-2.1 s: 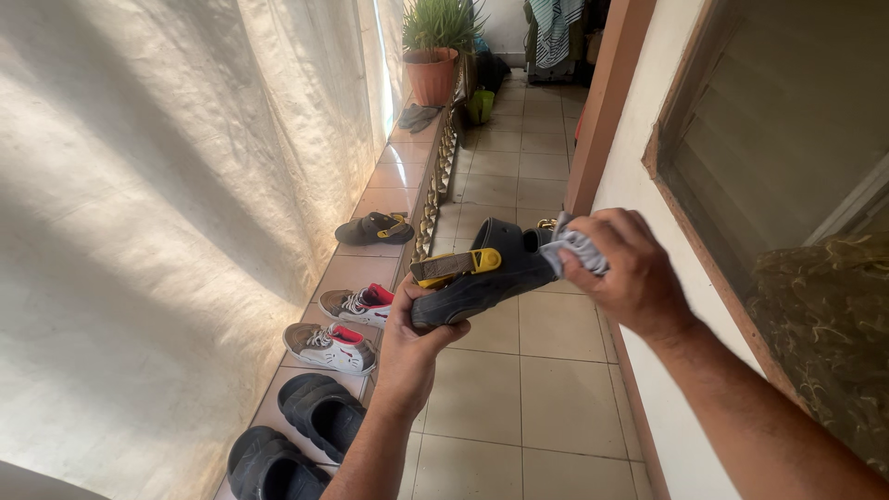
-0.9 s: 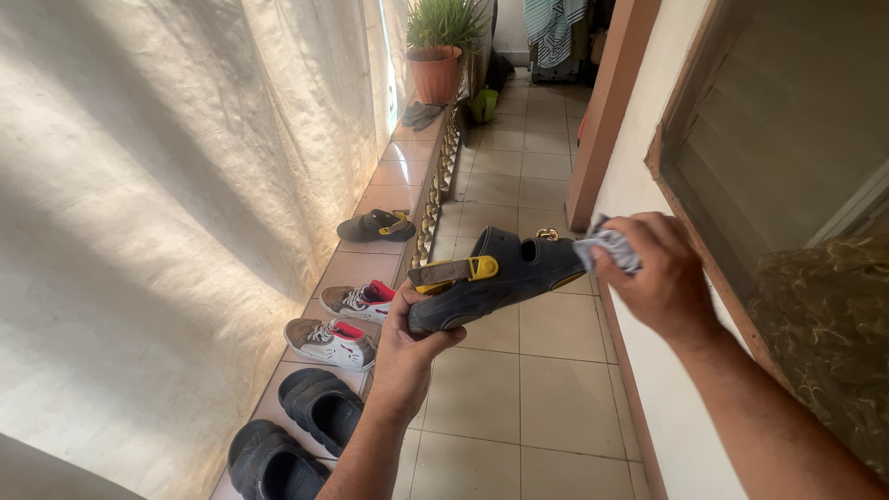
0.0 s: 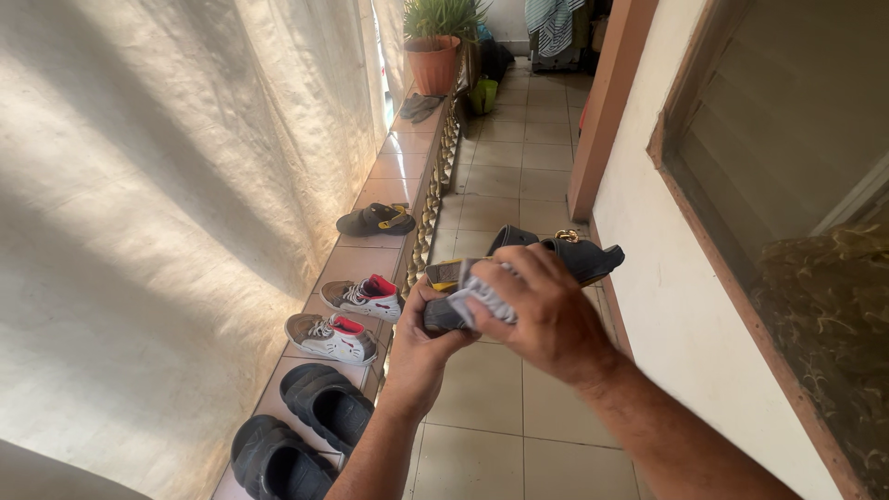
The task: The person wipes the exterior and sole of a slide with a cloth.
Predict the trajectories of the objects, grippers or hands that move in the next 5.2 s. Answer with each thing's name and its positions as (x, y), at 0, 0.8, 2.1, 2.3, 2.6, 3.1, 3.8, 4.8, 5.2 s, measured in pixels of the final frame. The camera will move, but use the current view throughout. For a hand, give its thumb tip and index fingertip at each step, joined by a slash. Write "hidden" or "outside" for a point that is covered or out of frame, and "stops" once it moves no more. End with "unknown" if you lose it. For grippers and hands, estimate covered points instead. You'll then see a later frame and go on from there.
black sandal with yellow strap and gold chain: (520, 267) (543, 292) (530, 308) (526, 305) (525, 304) (530, 301) (530, 304) stops
light gray cloth: (483, 294) (650, 259) (649, 288) (671, 293) (633, 293) (649, 282) (635, 288) (632, 284) (671, 316)
left hand: (474, 330)/(452, 304) (494, 342)/(476, 307) (483, 361)/(466, 325) (479, 357)/(460, 326) (480, 358)/(459, 327) (485, 355)/(463, 322) (484, 358)/(462, 325) (484, 360)/(464, 323) (476, 363)/(455, 332)
right hand: (466, 310)/(479, 268) (634, 255)/(655, 236) (632, 288)/(651, 268) (651, 285)/(674, 269) (616, 296)/(638, 271) (625, 283)/(650, 261) (613, 291)/(635, 267) (607, 284)/(628, 263) (657, 301)/(653, 265)

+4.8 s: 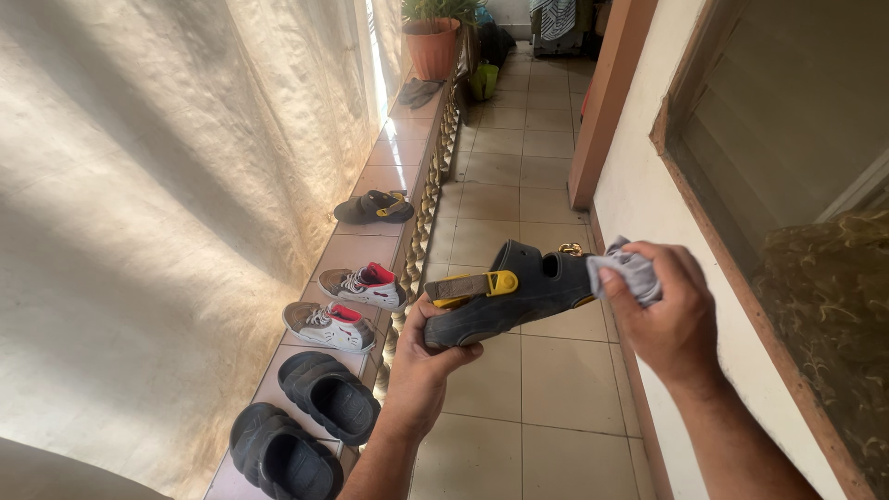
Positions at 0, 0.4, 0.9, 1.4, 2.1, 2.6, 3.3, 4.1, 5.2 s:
black sandal with yellow strap and gold chain: (522, 294) (516, 296) (538, 308) (554, 294) (500, 327) (496, 313) (496, 301) (491, 306) (450, 318)
light gray cloth: (626, 274) (667, 307) (644, 334) (650, 338) (652, 330) (526, 312) (543, 293) (531, 308) (506, 310)
left hand: (474, 352)/(454, 315) (466, 355)/(445, 323) (468, 360)/(457, 326) (513, 267)/(505, 285) (491, 316)/(500, 315) (502, 314)/(501, 294) (504, 312)/(505, 288) (503, 320)/(505, 292) (457, 327)/(460, 304)
right hand: (601, 274)/(623, 252) (653, 291)/(650, 254) (622, 322)/(628, 291) (614, 340)/(625, 307) (641, 310)/(653, 294) (538, 347)/(522, 302) (567, 318)/(544, 290) (557, 327)/(531, 302) (512, 331)/(502, 303)

